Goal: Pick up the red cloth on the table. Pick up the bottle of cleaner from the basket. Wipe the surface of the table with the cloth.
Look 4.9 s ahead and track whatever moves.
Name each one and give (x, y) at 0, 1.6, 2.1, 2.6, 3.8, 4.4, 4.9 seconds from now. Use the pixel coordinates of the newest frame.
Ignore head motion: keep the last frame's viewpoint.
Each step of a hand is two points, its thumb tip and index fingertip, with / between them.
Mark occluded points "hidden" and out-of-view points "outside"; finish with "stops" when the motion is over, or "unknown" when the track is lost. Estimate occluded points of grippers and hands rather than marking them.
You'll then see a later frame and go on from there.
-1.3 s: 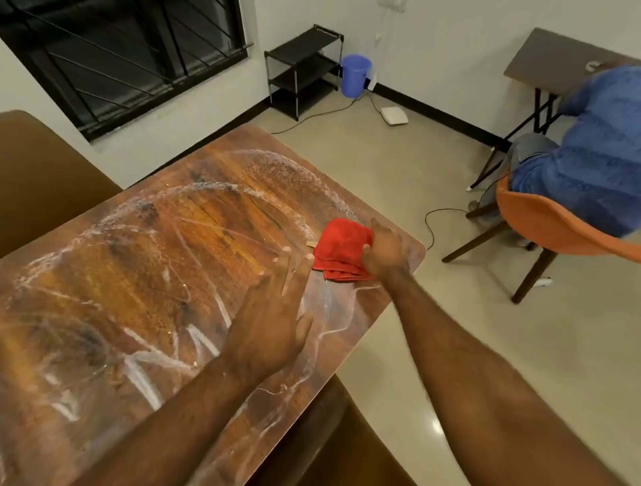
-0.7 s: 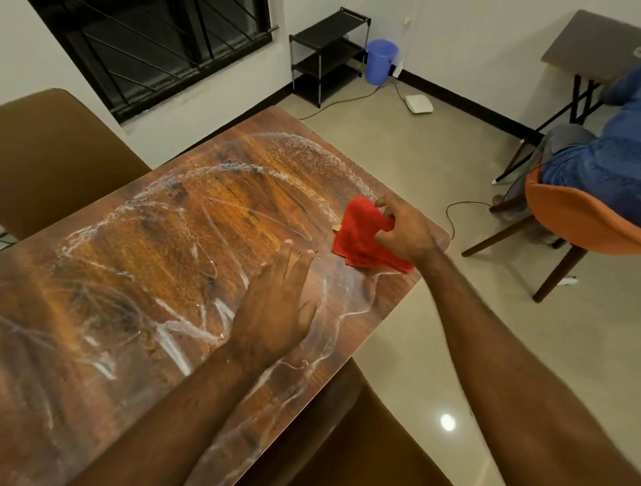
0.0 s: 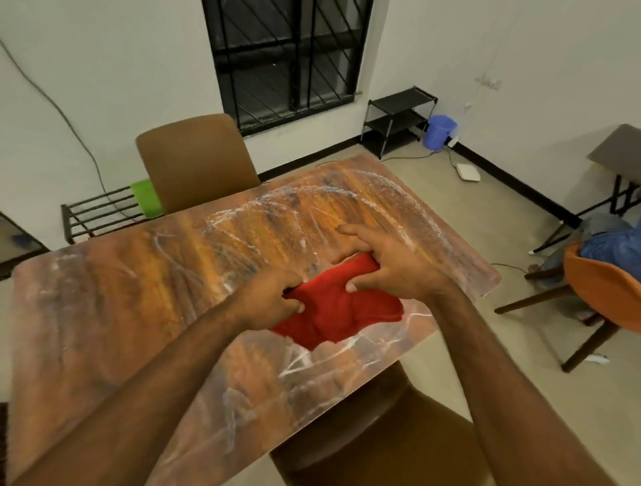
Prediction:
red cloth: (338, 305) outside outside outside outside outside outside
left hand: (302, 308)/(293, 306) (49, 469)/(72, 440) outside outside outside outside outside

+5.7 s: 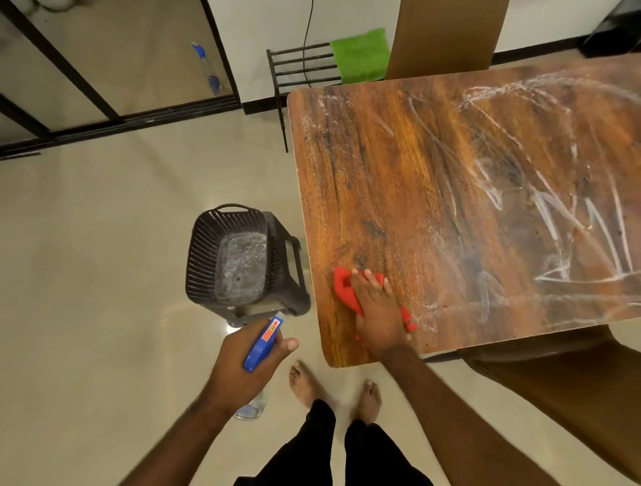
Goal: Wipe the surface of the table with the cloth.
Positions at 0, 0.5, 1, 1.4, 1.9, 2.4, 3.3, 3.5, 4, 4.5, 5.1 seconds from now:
red cloth: (363, 297) (389, 291) (352, 241) (343, 302) (328, 243) (324, 218) (319, 128) (307, 153) (314, 105) (328, 120) (311, 99)
clear spray bottle with blue head: (262, 344) (270, 308) (269, 269) (285, 236) (282, 203) (276, 172) (272, 157) (274, 146) (274, 127) (276, 125) (262, 129)
left hand: (293, 340)/(281, 348) (298, 308)/(281, 317) (297, 267)/(286, 276) (308, 238)/(290, 249) (304, 202)/(292, 213) (299, 171)/(285, 182) (292, 155)/(284, 165) (294, 147)/(286, 154) (294, 124)/(286, 136) (297, 123)/(288, 134) (282, 125)/(276, 136)
right hand: (360, 313)/(351, 275) (384, 303)/(384, 263) (352, 252)/(342, 216) (347, 324)/(319, 303) (318, 268)/(301, 234) (317, 241)/(305, 205) (313, 135)/(304, 108) (298, 167)/(288, 137) (306, 110)/(305, 83) (320, 125)/(317, 99) (289, 94)/(293, 79)

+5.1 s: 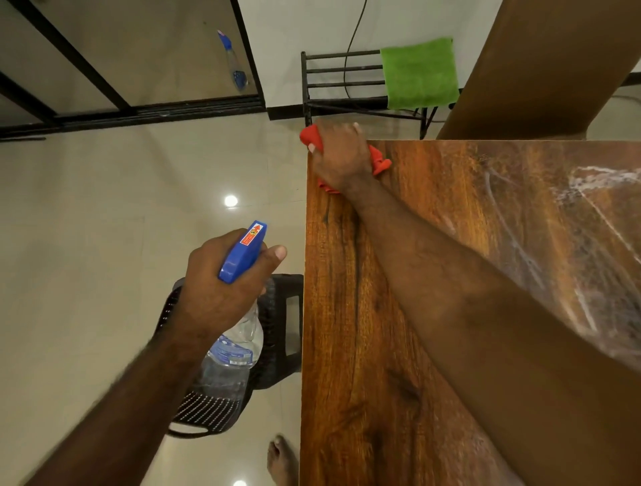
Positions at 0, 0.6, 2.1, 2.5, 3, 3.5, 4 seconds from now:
red cloth: (340, 156) (320, 222) outside outside outside outside outside
clear spray bottle with blue head: (242, 253) (226, 302) outside outside outside outside outside
left hand: (278, 246)/(265, 262) (263, 294)/(251, 305) outside outside outside outside outside
right hand: (310, 147)/(318, 124) (295, 245)/(283, 218) outside outside outside outside outside

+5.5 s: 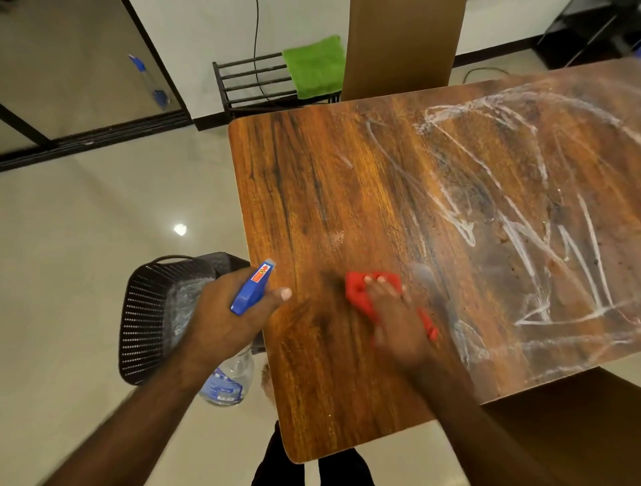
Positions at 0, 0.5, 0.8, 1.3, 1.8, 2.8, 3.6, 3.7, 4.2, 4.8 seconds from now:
red cloth: (384, 302) (320, 257) (332, 228) (334, 179) (306, 153) (380, 113) (345, 194) (346, 203) (357, 229) (365, 273)
clear spray bottle with blue head: (252, 288) (243, 249) (244, 226) (245, 184) (242, 156) (268, 122) (314, 169) (318, 173) (329, 205) (334, 246)
left hand: (287, 285)/(267, 299) (274, 249)/(257, 260) (274, 223)/(258, 237) (275, 181)/(256, 196) (269, 156)/(254, 168) (301, 118)/(283, 140) (345, 165)/(330, 178) (351, 168)/(332, 182) (358, 204)/(345, 210) (381, 250)/(350, 253)
right hand: (378, 323)/(369, 279) (321, 277)/(308, 239) (318, 242)/(320, 205) (316, 184)/(325, 158) (295, 160)/(298, 129) (371, 116)/(379, 94) (327, 205)/(328, 180) (332, 216)/(326, 192) (342, 242)/(335, 215) (364, 295)/(349, 260)

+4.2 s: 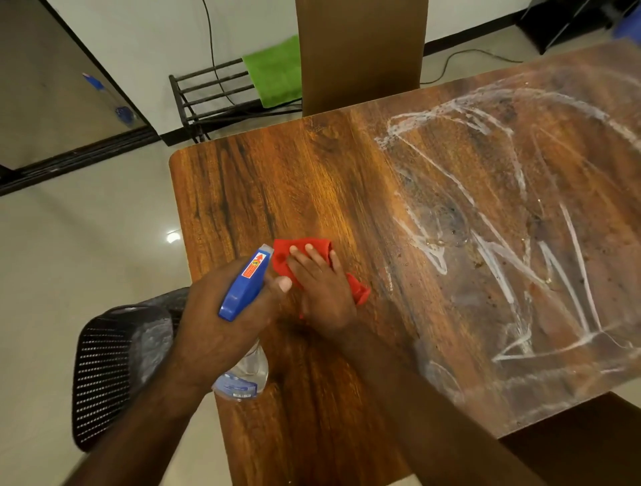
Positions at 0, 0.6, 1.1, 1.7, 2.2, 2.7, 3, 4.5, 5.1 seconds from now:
red cloth: (314, 270) (324, 321) (337, 369) (384, 398) (398, 431) (435, 424) (574, 376) (550, 359) (462, 362)
clear spray bottle with blue head: (244, 284) (233, 357) (222, 404) (234, 474) outside outside (428, 462) outside (463, 468)
left hand: (278, 281)/(268, 284) (285, 366)/(263, 351) (269, 397)/(244, 410) (278, 473)/(263, 473) outside outside (456, 457)/outside outside outside/(463, 460)
right hand: (296, 287)/(289, 255) (324, 345)/(305, 308) (335, 390)/(318, 350) (383, 417)/(371, 377) (393, 451)/(386, 411) (436, 454)/(423, 406) (553, 378)/(571, 349) (533, 363)/(546, 329) (447, 382)/(450, 336)

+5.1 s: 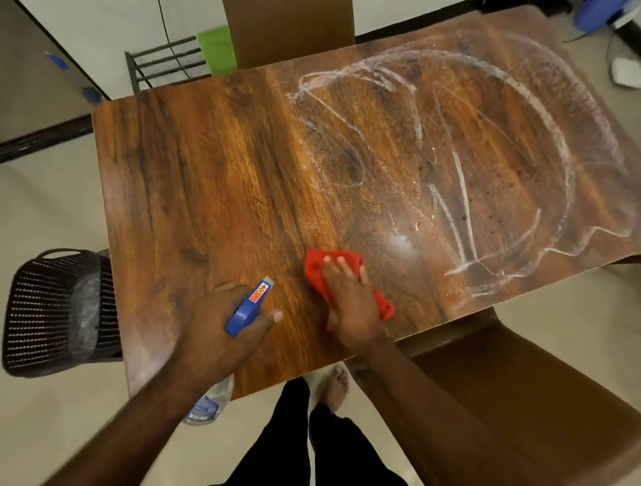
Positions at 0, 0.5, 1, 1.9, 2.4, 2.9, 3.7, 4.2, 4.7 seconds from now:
red cloth: (343, 283) (392, 239) (361, 209) (300, 210) (296, 187) (293, 150) (331, 95) (311, 78) (300, 66)
clear spray bottle with blue head: (248, 307) (228, 261) (225, 237) (217, 201) (215, 174) (217, 144) (211, 104) (209, 91) (207, 80)
left hand: (286, 314)/(267, 313) (260, 261)/(235, 277) (252, 237)/(235, 251) (246, 204)/(222, 216) (244, 172)/(224, 188) (246, 141)/(227, 161) (239, 103)/(226, 121) (238, 87)/(229, 107) (240, 81)/(227, 97)
right hand: (332, 302)/(330, 258) (377, 245)/(390, 213) (349, 219)/(359, 187) (292, 230)/(286, 194) (286, 203)/(283, 170) (279, 160)/(285, 135) (320, 100)/(329, 74) (298, 82)/(309, 57) (287, 69)/(291, 45)

